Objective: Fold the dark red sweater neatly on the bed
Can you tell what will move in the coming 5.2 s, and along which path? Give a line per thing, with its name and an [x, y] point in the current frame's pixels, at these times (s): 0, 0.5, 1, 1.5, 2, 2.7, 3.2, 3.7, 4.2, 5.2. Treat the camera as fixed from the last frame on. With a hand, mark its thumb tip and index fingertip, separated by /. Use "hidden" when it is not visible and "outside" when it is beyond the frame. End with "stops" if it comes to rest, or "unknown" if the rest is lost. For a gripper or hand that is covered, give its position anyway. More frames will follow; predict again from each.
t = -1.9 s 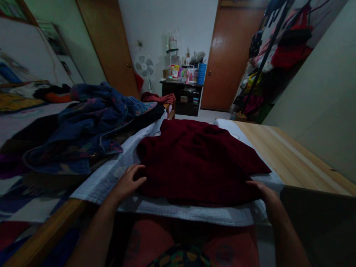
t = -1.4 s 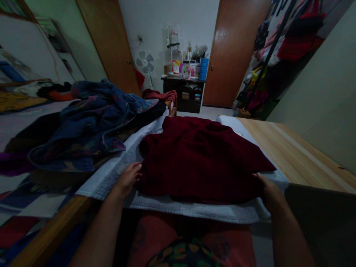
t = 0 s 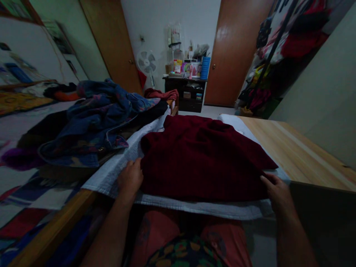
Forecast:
dark red sweater: [202, 154] [199, 155] [196, 157] [196, 157] [195, 154] stops
left hand: [141, 168]/[141, 160] [184, 184]/[188, 176] [196, 148]/[197, 146] [203, 146]/[201, 141] [205, 145]/[202, 141] [205, 144]/[202, 139] [208, 146]/[205, 139] [204, 145]/[202, 138] [202, 143]/[202, 137] [211, 149]/[207, 140]
right hand: [259, 176]/[259, 174] [250, 175]/[250, 175] [242, 145]/[248, 144] [243, 140]/[240, 138] [269, 124]/[271, 122] [219, 127]/[219, 125] [224, 123]/[224, 121] [207, 139]/[208, 134] [231, 130]/[234, 133] [228, 132]/[230, 137]

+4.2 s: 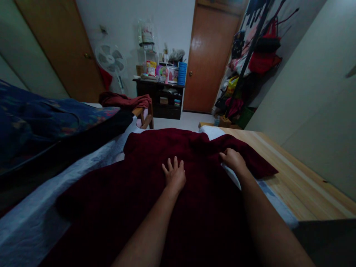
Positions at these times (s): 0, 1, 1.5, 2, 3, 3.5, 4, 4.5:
dark red sweater: [170, 190] [171, 190] [171, 190] [172, 189] [171, 191] [175, 195] [178, 207] [173, 208]
left hand: [183, 171]/[183, 161] [197, 179]/[189, 164] [201, 179]/[199, 166] unknown
right hand: [219, 152]/[222, 154] [216, 154]/[219, 160] [223, 155]/[223, 151] [222, 169]/[224, 167] [233, 182]/[239, 184] [240, 192]/[243, 193] [249, 212]/[251, 203] [196, 182]/[194, 175]

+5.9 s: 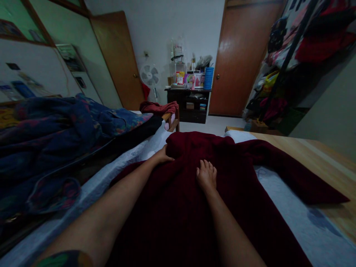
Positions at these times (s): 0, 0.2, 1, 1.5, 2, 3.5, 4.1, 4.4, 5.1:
dark red sweater: [197, 191] [196, 192] [194, 194] [193, 196] [192, 198] [192, 197] [192, 197] [191, 196] [192, 190]
left hand: [175, 161]/[171, 144] [173, 159]/[173, 141] [149, 156]/[156, 143] [146, 148]/[151, 136] [140, 143]/[143, 134] [144, 164]/[146, 166] [143, 171]/[145, 168] [141, 172]/[142, 174] [193, 162]/[185, 156]
right hand: [199, 168]/[201, 161] [199, 168]/[201, 161] [199, 168]/[201, 161] [199, 169]/[201, 161] [199, 169]/[201, 161] [199, 169]/[201, 161] [193, 171]/[196, 160] [192, 171]/[195, 161] [201, 169]/[207, 162]

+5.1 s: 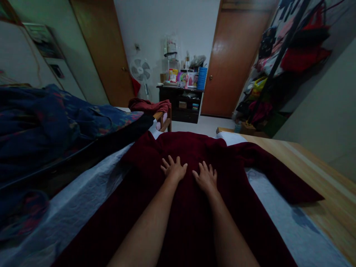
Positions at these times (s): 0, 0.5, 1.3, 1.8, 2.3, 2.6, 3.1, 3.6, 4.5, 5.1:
dark red sweater: [184, 194] [181, 191] [181, 190] [181, 187] [183, 186] [184, 185] [185, 184] [184, 183] [183, 187] [184, 186]
left hand: [186, 164]/[177, 158] [187, 165]/[187, 157] unknown
right hand: [194, 171]/[200, 164] [195, 172]/[202, 164] [228, 151]/[229, 150] [224, 138]/[227, 138] unknown

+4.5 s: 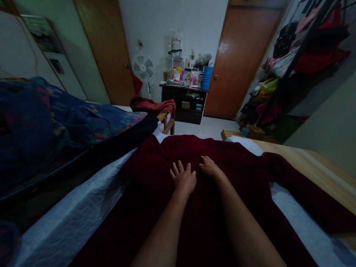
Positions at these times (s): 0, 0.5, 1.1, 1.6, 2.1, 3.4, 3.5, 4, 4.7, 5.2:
dark red sweater: [191, 200] [193, 201] [194, 199] [194, 198] [195, 199] [195, 193] [194, 194] stops
left hand: [194, 173]/[189, 164] [188, 171]/[182, 163] [170, 141]/[166, 140] [187, 146]/[179, 149] [187, 155]/[179, 152] unknown
right hand: [199, 163]/[201, 156] [200, 170]/[201, 162] [200, 169]/[202, 162] [200, 169]/[202, 162] [201, 169]/[202, 162] [195, 169]/[196, 161] [195, 169]/[196, 161] [195, 169]/[198, 161] [195, 169]/[201, 161] [196, 169]/[201, 161]

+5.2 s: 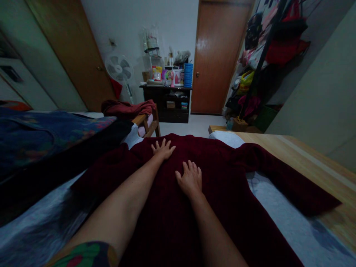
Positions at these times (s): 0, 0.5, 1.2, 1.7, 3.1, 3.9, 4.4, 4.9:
dark red sweater: [177, 199] [176, 204] [177, 204] [177, 203] [174, 217] [167, 234] [167, 248] [172, 248]
left hand: [175, 147]/[170, 142] [152, 166]/[154, 159] [176, 157]/[177, 150] [184, 149]/[178, 144] [156, 187]/[154, 177] [149, 200]/[143, 186] [150, 227]/[145, 204] [183, 265]/[182, 230]
right hand: [177, 172]/[184, 163] [177, 172]/[184, 163] [177, 172]/[184, 163] [179, 172]/[184, 163] [178, 172]/[185, 163] [190, 195]/[196, 180] [207, 231]/[207, 210] [238, 182]/[241, 180]

